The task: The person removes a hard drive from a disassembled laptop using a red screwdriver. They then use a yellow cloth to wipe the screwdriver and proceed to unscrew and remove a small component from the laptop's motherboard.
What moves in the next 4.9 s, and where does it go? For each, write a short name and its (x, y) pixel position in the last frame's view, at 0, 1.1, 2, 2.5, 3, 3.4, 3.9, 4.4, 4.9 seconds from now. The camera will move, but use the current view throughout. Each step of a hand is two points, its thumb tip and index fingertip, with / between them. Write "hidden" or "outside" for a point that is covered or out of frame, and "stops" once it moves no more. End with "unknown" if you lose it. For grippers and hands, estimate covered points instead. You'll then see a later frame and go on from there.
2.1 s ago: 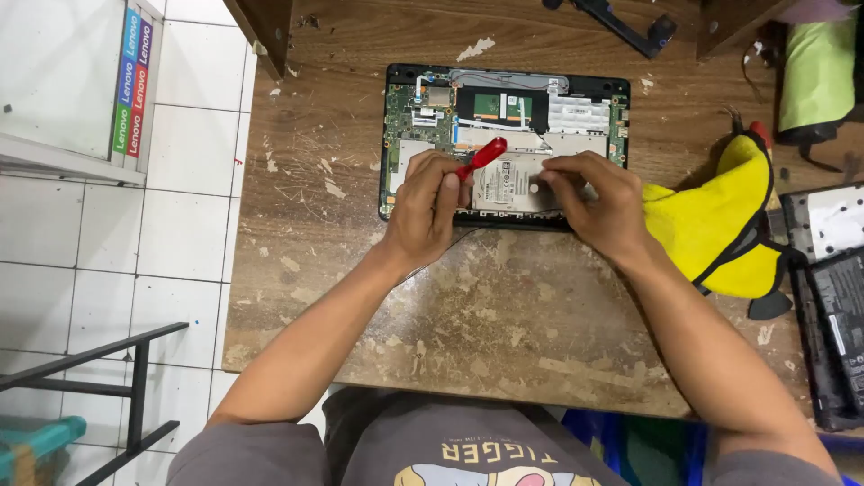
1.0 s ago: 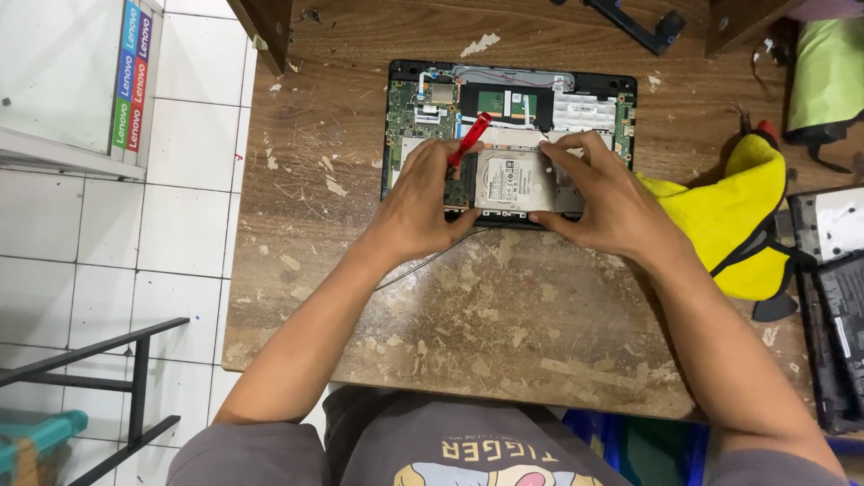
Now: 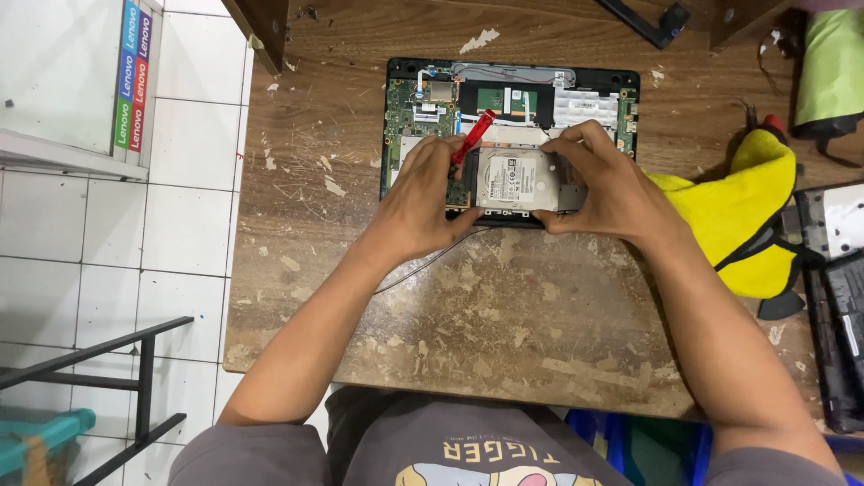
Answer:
red screwdriver: (473, 136) (498, 185) (415, 145) (413, 145) (396, 125) (313, 102) (347, 125) (471, 231) (438, 298)
silver hard drive: (524, 180) (506, 215) (439, 174) (439, 175) (425, 156) (351, 131) (348, 135) stops
yellow and grey cloth: (736, 216) (736, 216) (736, 216) (736, 216) (736, 216) (736, 216) (736, 216) (736, 216) (716, 259)
thin black wire: (429, 262) (429, 262) (429, 262) (429, 262) (429, 262) (429, 262) (429, 262) (488, 242) (549, 277)
left hand: (478, 210)/(460, 177) (491, 261)/(483, 206) (437, 211)/(397, 179) (437, 209)/(397, 179) (429, 198)/(381, 165) (373, 159)/(319, 143) (389, 167)/(351, 160) (462, 264)/(448, 260) (471, 324)/(455, 330)
right hand: (543, 219)/(546, 151) (526, 251)/(534, 180) unknown

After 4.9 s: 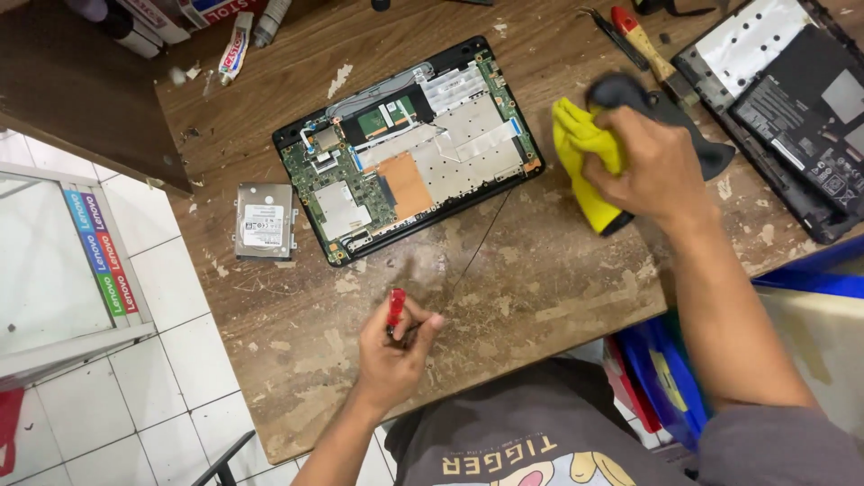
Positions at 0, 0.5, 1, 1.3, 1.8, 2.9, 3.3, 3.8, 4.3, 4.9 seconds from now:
red screwdriver: (394, 312) (394, 324) (464, 333) (431, 244) (494, 188) (429, 168) (416, 162) (401, 155) (393, 154) (433, 169)
yellow and grey cloth: (610, 155) (607, 208) (595, 208) (594, 206) (580, 232) (576, 261) (548, 253) (556, 246) (566, 241) (525, 259)
thin black wire: (479, 246) (474, 266) (478, 267) (516, 291) (508, 300) (393, 294) (389, 256) (384, 248) (383, 248) (461, 299)
left hand: (433, 320)/(424, 332) (436, 339)/(417, 356) (476, 350)/(465, 367) (441, 268)/(431, 268) (484, 221)/(475, 208) (484, 210)/(443, 209) (477, 208)/(435, 206) (467, 202)/(424, 201) (460, 200)/(419, 200) (487, 220)/(449, 208)
right hand: (590, 155)/(598, 127) (522, 212)/(519, 186) (509, 218)/(499, 208) (508, 214)/(498, 207) (502, 257)/(492, 258) (536, 216)/(548, 199) (492, 220)/(486, 207) (496, 216)/(491, 199) (508, 208)/(502, 192) (493, 233)/(487, 221)

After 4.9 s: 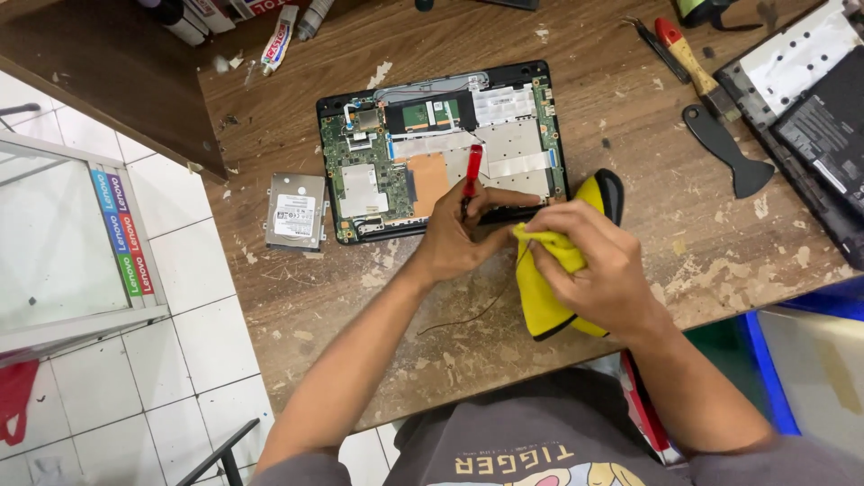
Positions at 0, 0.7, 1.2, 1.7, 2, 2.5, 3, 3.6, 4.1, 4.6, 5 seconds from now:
red screwdriver: (471, 174) (491, 176) (469, 163) (463, 217) (491, 208) (487, 248) (482, 243) (544, 279) (539, 277) (289, 249) (509, 262)
yellow and grey cloth: (560, 270) (535, 288) (537, 296) (559, 303) (573, 298) (589, 297) (619, 283) (581, 321) (578, 327) (572, 322) (574, 317)
thin black wire: (489, 305) (512, 266) (522, 198) (509, 239) (572, 198) (540, 253) (511, 232) (516, 302) (503, 303) (507, 238) (617, 188)
left hand: (521, 228)/(484, 214) (520, 221)/(515, 214) (512, 208)/(499, 189) (538, 263)/(507, 235) (527, 259)/(493, 261) (513, 272)/(482, 290) (510, 276)/(484, 287) (533, 257)/(522, 276) (510, 264)/(512, 265) (406, 253)/(374, 266) (541, 289)/(525, 279)
right hand: (529, 242)/(525, 230) (499, 330)/(491, 319) (518, 295)/(512, 293) (530, 250)/(529, 239) (546, 239)/(545, 223) (577, 227)/(577, 213) (625, 208)/(626, 195) (542, 263)/(565, 221) (527, 280)/(534, 240) (534, 268)/(546, 244) (549, 260)/(573, 228)

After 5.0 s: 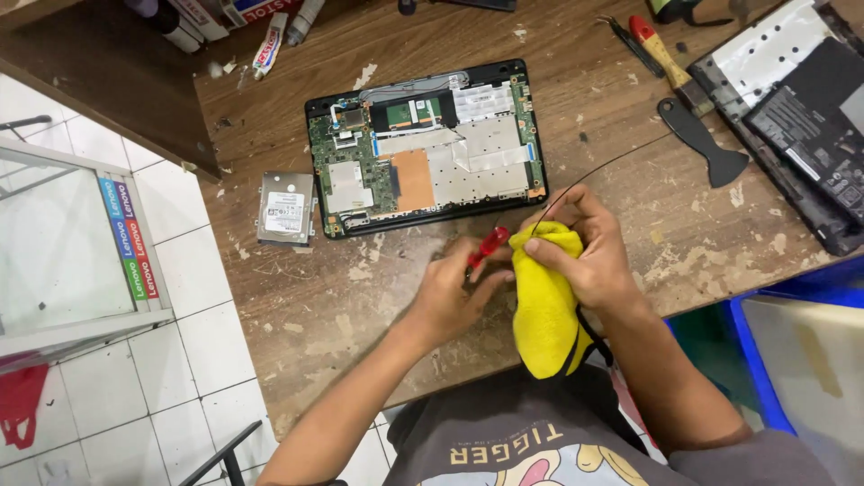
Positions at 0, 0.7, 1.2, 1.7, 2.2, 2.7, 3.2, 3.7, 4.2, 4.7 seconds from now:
red screwdriver: (486, 248) (468, 248) (492, 235) (491, 240) (194, 270) (128, 298) (252, 277) (470, 219) (490, 238) (502, 261)
yellow and grey cloth: (548, 300) (625, 261) (554, 301) (538, 313) (568, 268) (586, 250) (653, 238) (648, 232) stops
thin black wire: (587, 175) (536, 226) (534, 224) (482, 285) (443, 268) (404, 260) (428, 268) (364, 310) stops
opened laptop with exposed motherboard: (425, 149) (425, 149) (425, 149) (425, 149) (425, 149) (425, 149) (425, 149) (421, 155) (432, 166) (451, 193)
left hand: (518, 274)/(501, 264) (483, 264)/(460, 276) (527, 248)/(509, 240) (507, 256)/(479, 262) (314, 295)/(267, 322) (239, 299)/(202, 332) (322, 292)/(298, 308) (459, 250)/(453, 211) (462, 253)/(470, 233) (482, 270)/(482, 262)
right hand: (524, 245)/(546, 214) (644, 187)/(680, 163) (525, 250)/(557, 213) (493, 274)/(516, 240) (528, 236)/(545, 231) (535, 217)/(546, 204) (613, 198)/(622, 181) (582, 193)/(586, 176) stops

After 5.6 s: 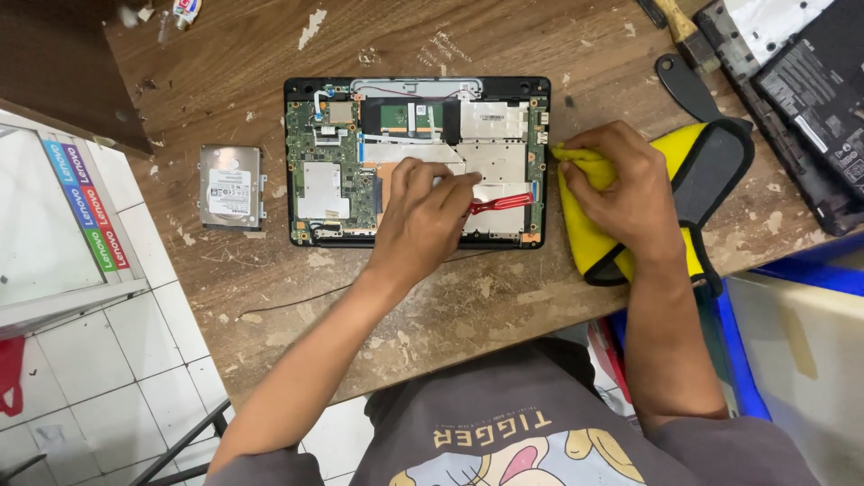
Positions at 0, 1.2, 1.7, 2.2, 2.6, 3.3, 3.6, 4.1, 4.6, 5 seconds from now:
red screwdriver: (498, 204) (522, 179) (498, 141) (505, 145) (501, 139) (504, 138) (529, 146) (563, 166) (563, 159) (563, 157)
yellow and grey cloth: (648, 203) (658, 176) (644, 181) (650, 162) stops
white ribbon cable with blue tip: (499, 192) (499, 192) (505, 173) (504, 161) (499, 158) (509, 157) (519, 153) (544, 135) stops
left hand: (467, 202)/(469, 195) (498, 187)/(493, 177) (499, 182)/(487, 171) (496, 184)/(486, 167) (499, 186)/(488, 165) (503, 187)/(487, 169) (519, 185)/(506, 162) (527, 161)/(522, 166) (515, 152)/(520, 161) (519, 152)/(521, 154)
right hand: (563, 162)/(566, 147) (557, 159)/(552, 163) (538, 158)/(531, 148) (538, 175)/(547, 173) (530, 173)/(550, 178) (552, 159)/(542, 167) (567, 150)/(553, 143) (565, 156)/(571, 143) (576, 162)/(572, 146) (562, 173)/(568, 148)

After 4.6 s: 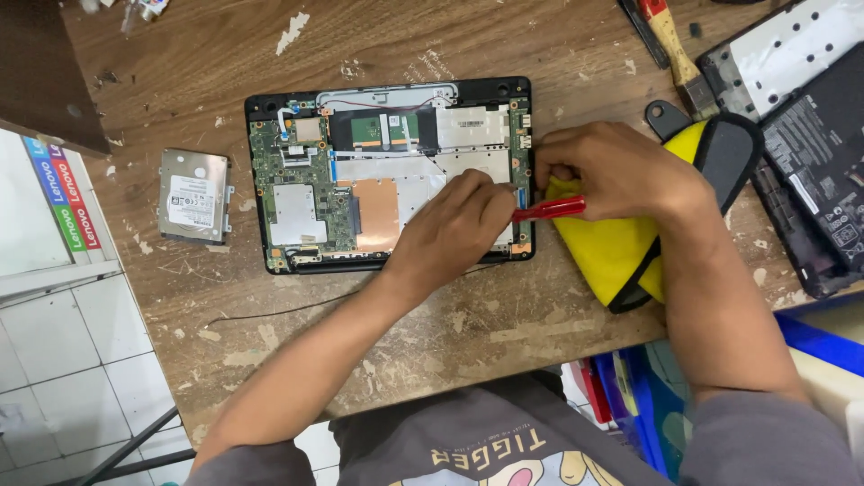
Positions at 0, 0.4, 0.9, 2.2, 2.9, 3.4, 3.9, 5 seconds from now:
red screwdriver: (545, 209) (546, 206) (516, 168) (509, 159) (589, 99) (576, 97) (563, 100) hidden
white ribbon cable with blue tip: (520, 197) (518, 197) (486, 212) (480, 209) (501, 203) (505, 222) (505, 223) (500, 214)
left hand: (496, 197)/(501, 206) (500, 196)/(503, 198) (499, 206)/(495, 198) (493, 206)/(490, 194) (522, 216)/(518, 166) (522, 236)/(520, 184) (520, 233)/(519, 185) (571, 100)/(594, 77)
right hand: (561, 208)/(558, 190) (545, 220)/(553, 193) (536, 220)/(553, 191) (542, 168)/(540, 160) (596, 101)/(614, 82) (559, 107)/(591, 73) (551, 110)/(576, 80) (556, 93)/(580, 113)

